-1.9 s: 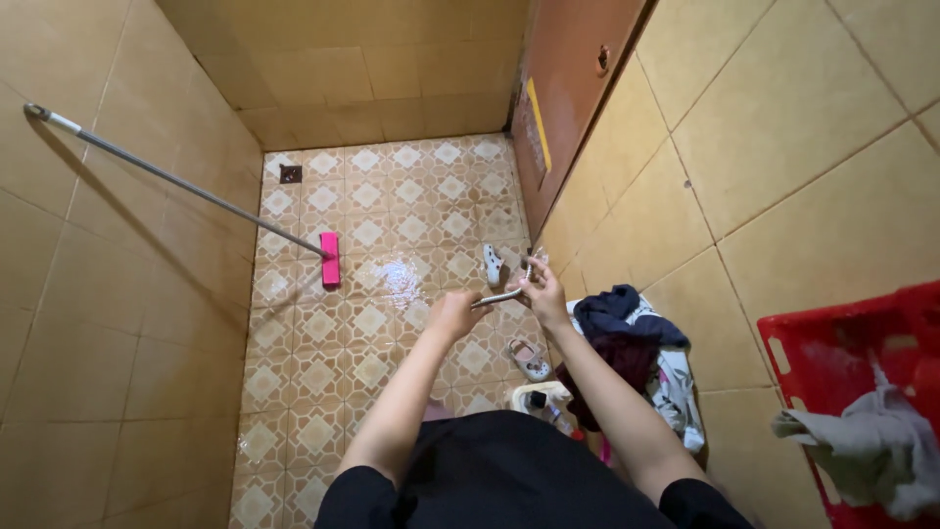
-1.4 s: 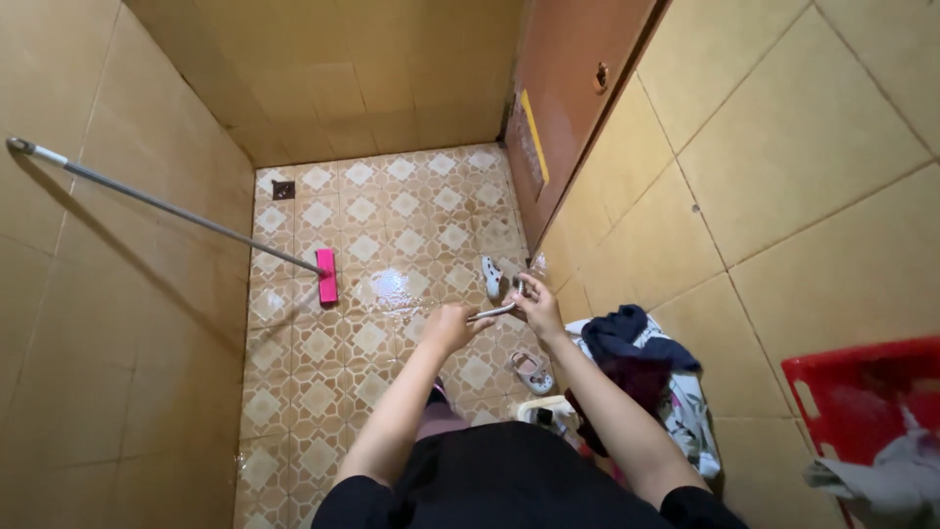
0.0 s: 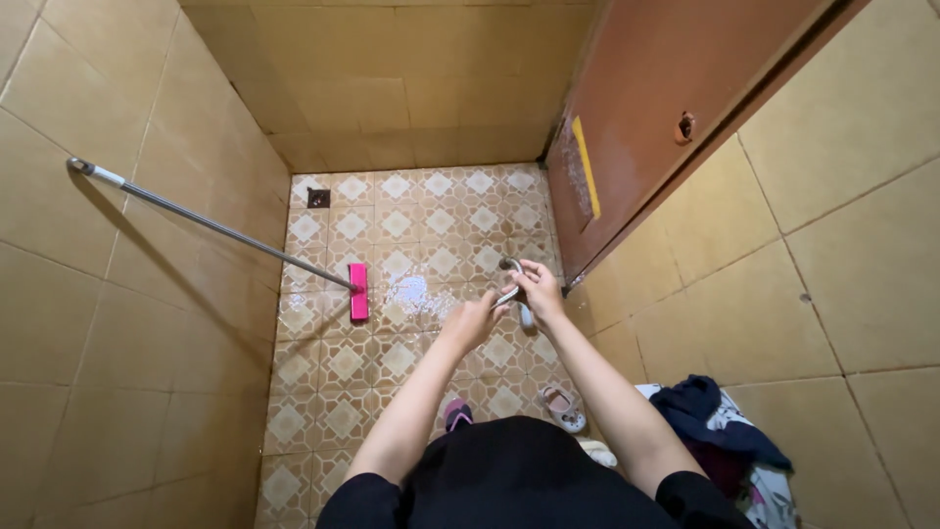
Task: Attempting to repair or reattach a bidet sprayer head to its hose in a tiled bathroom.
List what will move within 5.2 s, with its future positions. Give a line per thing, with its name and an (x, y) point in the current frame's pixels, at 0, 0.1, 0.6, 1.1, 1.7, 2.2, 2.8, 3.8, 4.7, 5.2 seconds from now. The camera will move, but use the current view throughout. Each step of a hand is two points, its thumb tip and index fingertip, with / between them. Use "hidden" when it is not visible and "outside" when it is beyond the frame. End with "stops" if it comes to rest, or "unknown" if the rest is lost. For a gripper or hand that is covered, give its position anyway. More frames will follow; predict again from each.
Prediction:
metal hose with spray nozzle: (508, 295) (508, 292) (512, 303) (504, 315) (521, 335) (534, 338) (557, 342) (584, 347) (558, 336) (537, 325)
left hand: (507, 308)/(497, 298) (508, 303)/(502, 289) (495, 320)/(496, 307) (474, 333)/(479, 320) (484, 345)/(492, 334) (498, 346)/(505, 335) (525, 345)/(530, 334) (545, 343)/(557, 335) (518, 337)/(530, 328) (500, 331)/(507, 323)
right hand: (515, 272)/(518, 258) (514, 273)/(517, 257) (518, 260)/(525, 246) (513, 288)/(514, 271) (529, 310)/(530, 292) (543, 315)/(544, 298) (569, 320)/(577, 305) (600, 325)/(607, 311) (568, 313)/(576, 299) (546, 303)/(548, 285)

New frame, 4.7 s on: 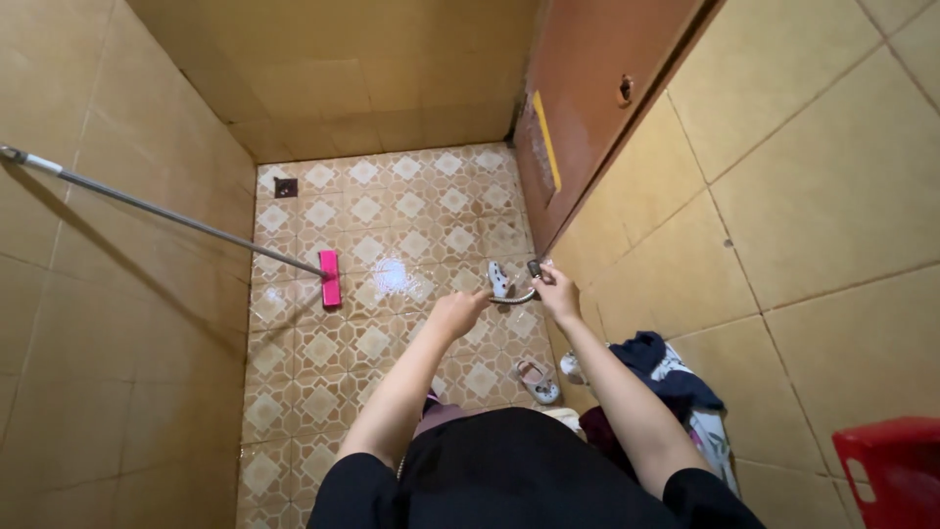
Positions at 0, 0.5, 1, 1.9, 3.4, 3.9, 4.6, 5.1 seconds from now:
metal hose with spray nozzle: (521, 300) (501, 291) (471, 283) (427, 269) (422, 255) (425, 253) stops
left hand: (481, 302)/(493, 293) (463, 297)/(470, 289) (435, 296)/(437, 288) (394, 287)/(395, 277) (414, 277)/(406, 269) (429, 260)/(423, 248) (428, 251)/(421, 253) (433, 254)/(421, 259)
right hand: (532, 278)/(540, 263) (509, 269)/(511, 252) (478, 261)/(480, 245) (432, 246)/(432, 230) (420, 236)/(418, 221) (422, 241)/(421, 226) (447, 244)/(434, 233) (479, 247)/(460, 235)

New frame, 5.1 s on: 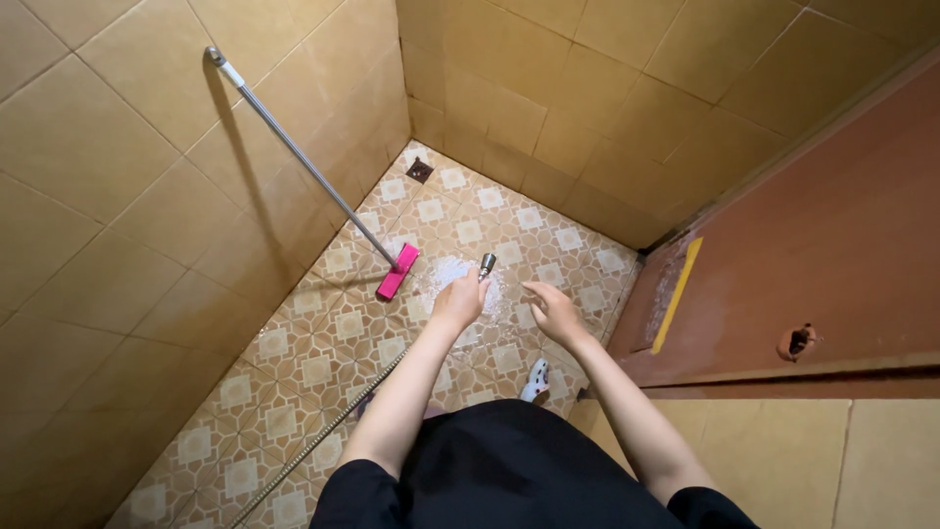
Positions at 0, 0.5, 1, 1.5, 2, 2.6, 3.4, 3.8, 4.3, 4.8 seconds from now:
metal hose with spray nozzle: (486, 267) (474, 278) (447, 269) (418, 264) (393, 262) (366, 261) (330, 258) (310, 266) (299, 256) (303, 276)
left hand: (490, 281)/(477, 278) (478, 289)/(465, 280) (447, 279)/(439, 272) (418, 274)/(409, 269) (393, 271)/(383, 264) (369, 270)/(360, 271) (332, 267)/(321, 265) (313, 275)/(304, 272) (300, 267)/(296, 267) (306, 286)/(293, 282)
right hand: (531, 303)/(523, 282) (520, 308)/(516, 289) (498, 300)/(495, 282) (474, 294)/(471, 277) (457, 289)/(455, 272) (433, 283)/(429, 268) (408, 277)/(403, 261) (396, 279)/(390, 263) (386, 276)/(380, 261) (385, 283)/(379, 267)

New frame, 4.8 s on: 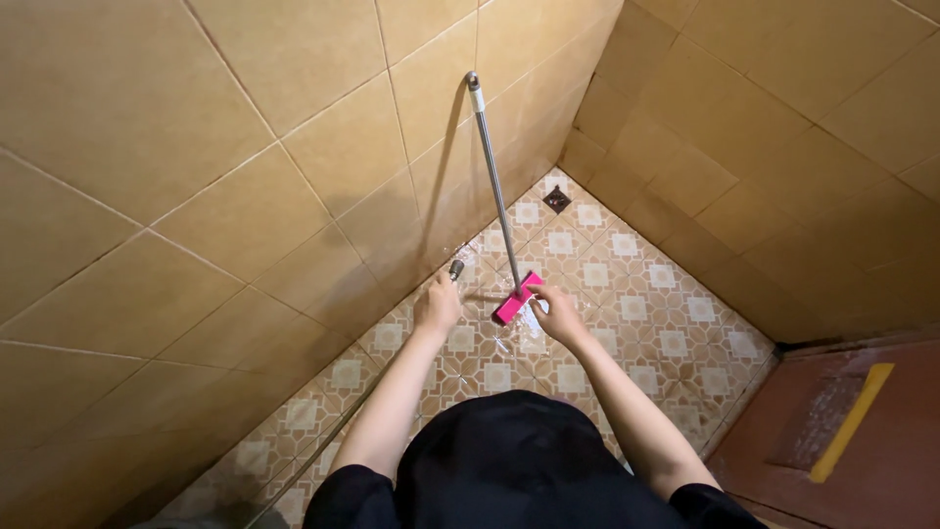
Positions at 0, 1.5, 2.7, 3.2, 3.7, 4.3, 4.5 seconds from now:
metal hose with spray nozzle: (455, 272) (479, 288) (540, 301) (563, 315) (594, 322) (621, 327) (631, 328)
left hand: (456, 283)/(444, 275) (481, 297)/(474, 295) (540, 311)/(532, 301) (562, 325)/(552, 316) (594, 333)/(585, 325) (620, 338)/(611, 332) (628, 339)/(620, 332)
right hand: (531, 302)/(528, 284) (555, 319)/(554, 303) (610, 338)/(608, 321) (630, 354)/(628, 338) (653, 364)/(652, 349) (673, 374)/(671, 358) (676, 376)/(674, 358)

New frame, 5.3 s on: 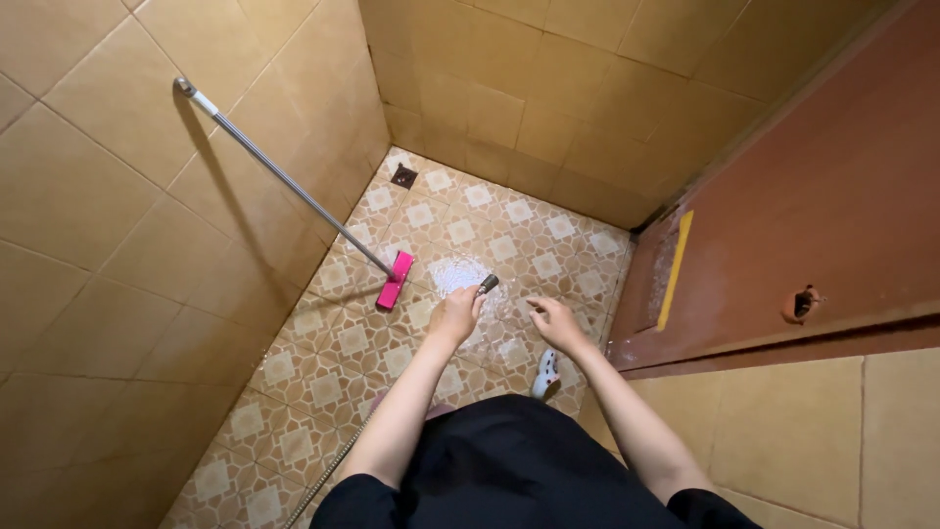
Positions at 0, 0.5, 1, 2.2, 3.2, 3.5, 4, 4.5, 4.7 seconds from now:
metal hose with spray nozzle: (486, 285) (465, 293) (443, 296) (408, 305) (402, 330) (396, 339) (393, 357) stops
left hand: (484, 296)/(479, 288) (464, 305)/(458, 296) (443, 307)/(438, 297) (403, 314)/(402, 308) (404, 338)/(400, 325) (394, 354)/(391, 335) (386, 377)/(381, 358) (385, 371)/(387, 358) (383, 369)/(385, 355)
right hand: (530, 312)/(526, 297) (508, 315)/(506, 301) (488, 315)/(485, 302) (430, 312)/(429, 299) (405, 339)/(397, 324) (404, 339)/(403, 328) (407, 347)/(408, 338) (415, 354)/(411, 341) (411, 356)/(406, 342)

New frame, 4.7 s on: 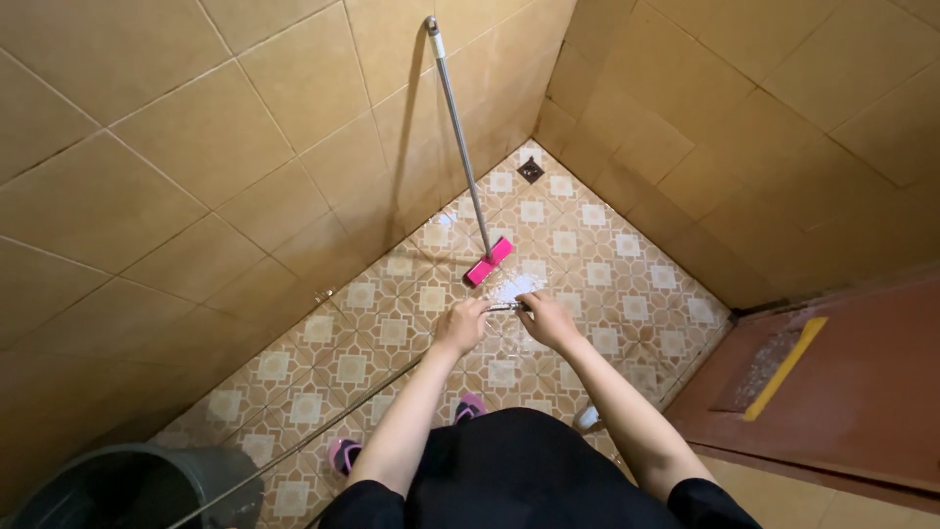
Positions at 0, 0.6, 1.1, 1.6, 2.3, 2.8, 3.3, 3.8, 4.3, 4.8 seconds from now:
metal hose with spray nozzle: (502, 307) (470, 306) (440, 313) (424, 318) (406, 331) (388, 333) (373, 323) (374, 337) (187, 514) (216, 488)
left hand: (486, 312)/(491, 301) (463, 315)/(469, 302) (442, 319)/(444, 308) (425, 323)/(428, 312) (410, 338)/(409, 328) (392, 337)/(398, 328) (362, 320)/(367, 318) (373, 325)/(374, 325) (383, 325)/(388, 324) (409, 311)/(410, 309)
right hand: (516, 312)/(516, 298) (478, 315)/(473, 299) (449, 320)/(444, 306) (430, 322)/(428, 311) (413, 335)/(412, 325) (391, 338)/(391, 326) (390, 336)/(389, 325) (395, 333)/(392, 324) (410, 334)/(410, 323) (436, 315)/(435, 306)

